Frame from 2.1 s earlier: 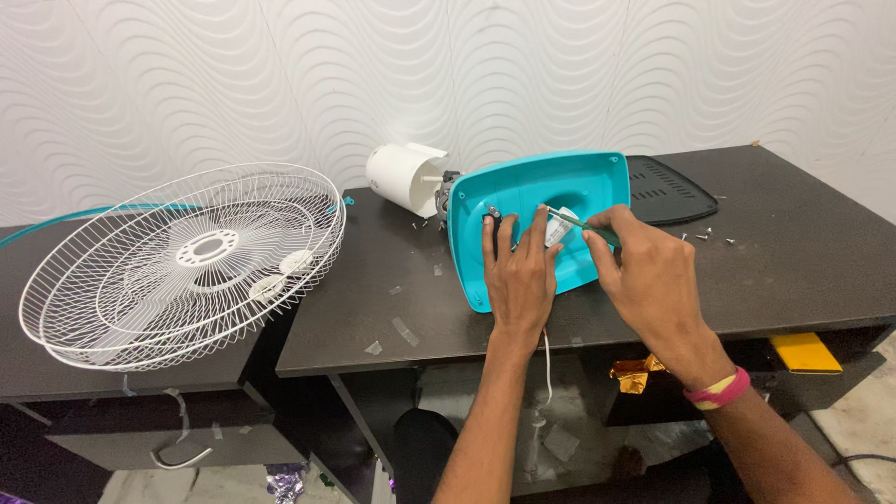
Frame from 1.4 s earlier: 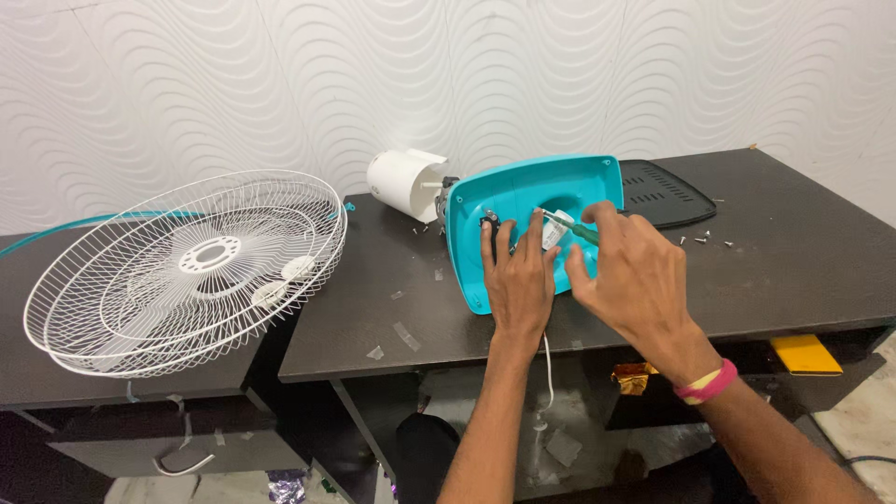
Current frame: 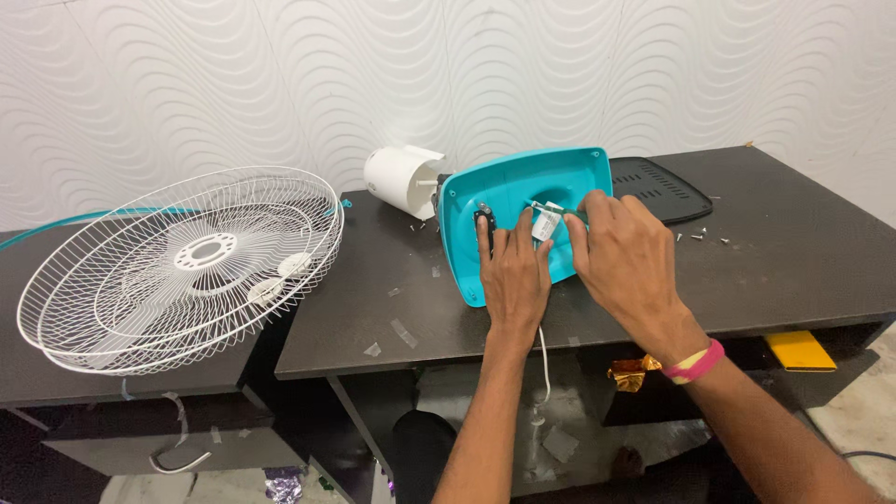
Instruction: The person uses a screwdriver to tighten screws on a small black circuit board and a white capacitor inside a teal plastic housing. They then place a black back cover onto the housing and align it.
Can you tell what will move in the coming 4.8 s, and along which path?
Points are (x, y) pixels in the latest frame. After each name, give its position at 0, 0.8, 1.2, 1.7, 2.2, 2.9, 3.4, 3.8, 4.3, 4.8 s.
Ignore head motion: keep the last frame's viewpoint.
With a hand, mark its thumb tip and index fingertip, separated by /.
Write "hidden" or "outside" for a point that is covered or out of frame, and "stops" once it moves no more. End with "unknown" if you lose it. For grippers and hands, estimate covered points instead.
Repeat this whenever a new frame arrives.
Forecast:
green-handled screwdriver: (568, 213) (566, 216) (566, 216) (561, 216) (560, 214) (557, 218) (572, 212) (546, 227) (529, 227) (522, 226)
left hand: (551, 241)/(526, 210) (540, 240)/(522, 211) (493, 221)/(477, 192) (520, 208)/(499, 161) (523, 206)/(495, 175) (528, 205)/(493, 178) (510, 195)/(502, 164) (490, 224)/(467, 185) (491, 217)/(470, 193) (492, 217)/(470, 192)
right hand: (567, 218)/(589, 224) (562, 221)/(581, 207) (568, 227)/(578, 211) (568, 231)/(569, 210) (571, 229)/(568, 208) (556, 226)/(570, 221) (568, 212)/(578, 204) (542, 236)/(544, 214) (531, 239)/(532, 216) (527, 237)/(535, 225)

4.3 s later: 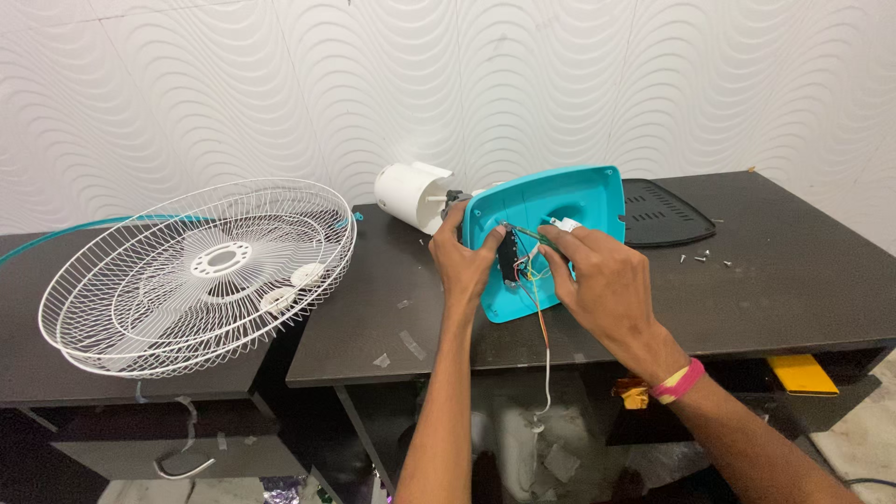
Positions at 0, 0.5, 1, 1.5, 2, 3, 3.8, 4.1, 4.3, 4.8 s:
left hand: (502, 229)/(482, 205) (504, 229)/(482, 204) (509, 232)/(487, 209) (517, 234)/(493, 212) (521, 234)/(497, 218) (518, 237)/(494, 226) stops
right hand: (542, 251)/(544, 229) (539, 249)/(547, 238) (534, 251)/(559, 257) (544, 241)/(574, 257) (569, 255)/(558, 231) (544, 238)/(567, 244) (572, 251)/(556, 241) (571, 238)/(560, 227) (565, 241)/(559, 227) (566, 243)/(566, 237)

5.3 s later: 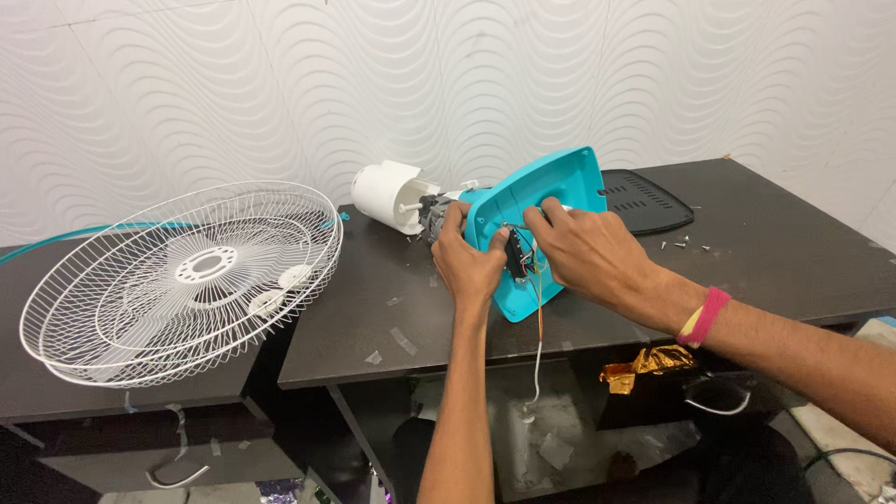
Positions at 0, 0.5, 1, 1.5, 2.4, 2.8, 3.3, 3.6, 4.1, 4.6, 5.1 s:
green-handled screwdriver: (525, 227) (518, 228) (527, 229) (607, 170) (648, 216) (625, 238) (643, 235) (635, 242) (629, 253) stops
teal plastic fan housing: (536, 231) (537, 232) (538, 233) (538, 229) (535, 231) (518, 234) (510, 242) (516, 242) stops
left hand: (505, 229)/(480, 221) (507, 228)/(482, 220) (508, 231)/(481, 220) (516, 253)/(477, 227) (522, 281)/(487, 249) (479, 262)/(455, 249) (456, 257)/(441, 258) (463, 260)/(434, 260) (540, 284)/(501, 249) (489, 273)/(451, 253) (417, 280)/(413, 280)
right hand: (554, 243)/(546, 223) (547, 240)/(554, 242) (527, 235)/(540, 240) (580, 188)/(601, 193) (625, 236)/(637, 220) (598, 264)/(594, 233) (624, 253)/(619, 238) (628, 260)/(620, 238) (618, 265)/(618, 247) (619, 250)/(624, 241) (625, 252)/(626, 239)

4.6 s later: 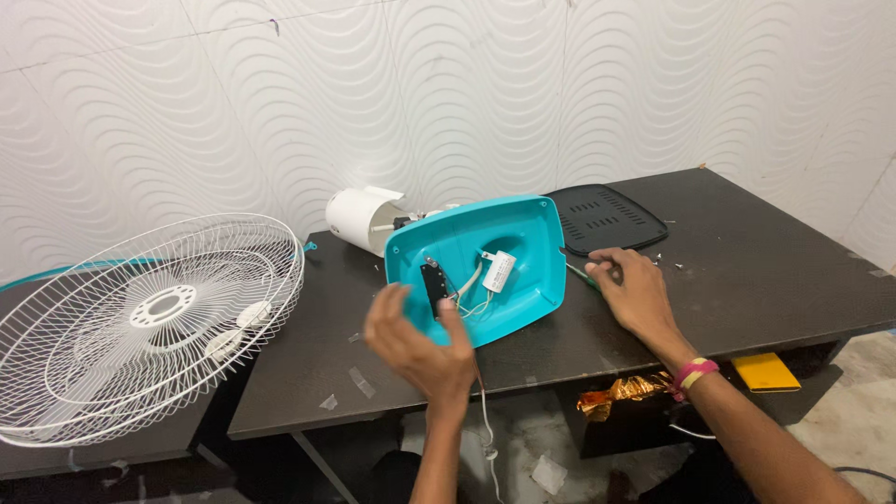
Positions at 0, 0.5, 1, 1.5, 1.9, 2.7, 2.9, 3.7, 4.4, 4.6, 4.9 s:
white power cord: (487, 420) (487, 420) (487, 420) (487, 420) (487, 420) (516, 429) (557, 392) (560, 266) (549, 266) (545, 262) (544, 258)
left hand: (446, 305)/(406, 287) (376, 314)/(375, 313) (380, 314)/(387, 313) (362, 321)/(371, 317) (437, 420)/(444, 422) (529, 468)/(537, 461) (570, 423)/(579, 432) (535, 264)/(547, 261) (511, 276)/(520, 277) (512, 282)/(507, 280) (510, 282)/(515, 294)
right hand: (590, 270)/(596, 259) (595, 272)/(596, 258) (596, 267)/(598, 256) (593, 267)/(592, 265) (590, 266)/(590, 263) (585, 271)/(585, 266) (584, 273)/(584, 268) (615, 261)/(589, 292) (581, 263)/(580, 256) (577, 255)/(576, 249) (574, 240)/(576, 250)

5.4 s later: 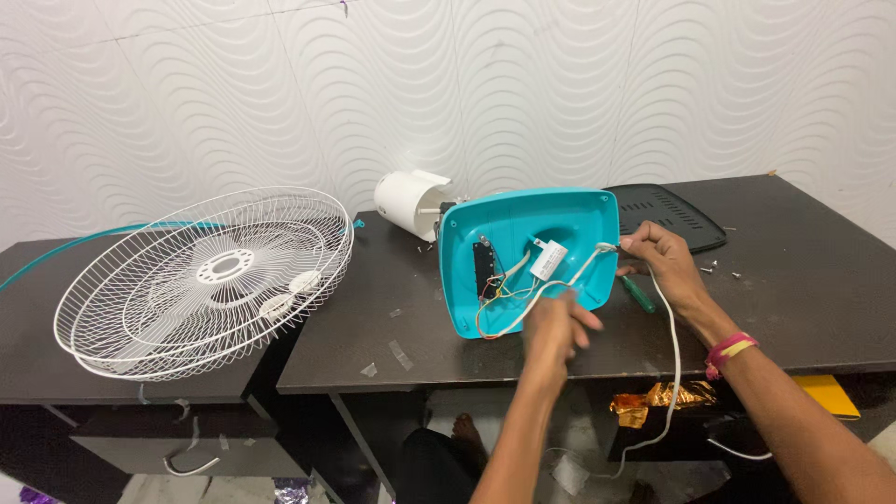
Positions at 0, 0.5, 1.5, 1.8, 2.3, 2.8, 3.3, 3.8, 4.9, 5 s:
left hand: (570, 284)/(591, 321) (543, 311)/(516, 295) (576, 246)/(558, 229) (554, 228)/(544, 230) (536, 231)/(526, 226) (524, 253)/(519, 250) (456, 281)/(429, 266) (449, 266)/(432, 254) (456, 268)/(444, 252) (455, 269)/(444, 253)
right hand: (626, 239)/(629, 249) (628, 237)/(634, 251) (627, 245)/(633, 258) (626, 249)/(628, 261) (622, 253)/(626, 267) (625, 250)/(620, 260) (660, 226)/(626, 248) (623, 256)/(618, 252) (709, 213)/(689, 223) (741, 207)/(725, 214)

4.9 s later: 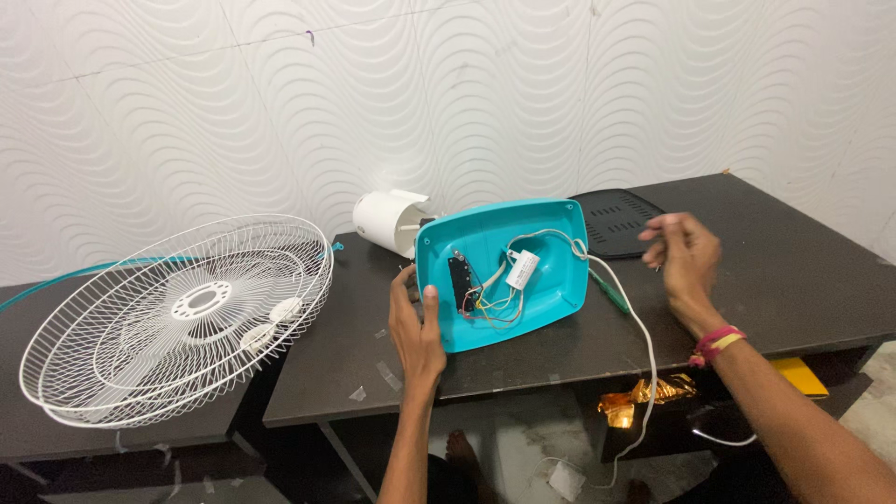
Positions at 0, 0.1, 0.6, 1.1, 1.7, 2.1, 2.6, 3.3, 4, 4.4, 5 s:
teal plastic fan housing: (501, 273) (501, 275) (500, 275) (501, 276) (501, 275) (495, 274) (497, 276) (475, 335) (579, 217) (505, 211) (567, 255)
black vented back cover: (617, 223) (617, 223) (617, 223) (615, 227) (632, 197) (665, 156) (633, 168) (510, 249) (492, 284) (498, 289) (466, 284)
left hand: (431, 285)/(419, 270) (430, 287)/(419, 271) (434, 289)/(408, 268) (435, 289)/(400, 269) (430, 288)/(399, 270) (431, 295)/(397, 278) (456, 309)/(415, 282) (419, 315)/(435, 310) (427, 294)/(421, 298) (427, 298)/(422, 312) (367, 305)/(391, 332)
right hand: (668, 217)/(651, 227) (697, 210)/(683, 217) (678, 275)/(675, 262) (637, 264)/(631, 240) (693, 188)/(693, 194) (787, 137)/(772, 142) (727, 156)/(715, 160) (614, 215)/(612, 219) (581, 240)/(582, 235) (583, 250)/(588, 242) (539, 442)/(566, 450)

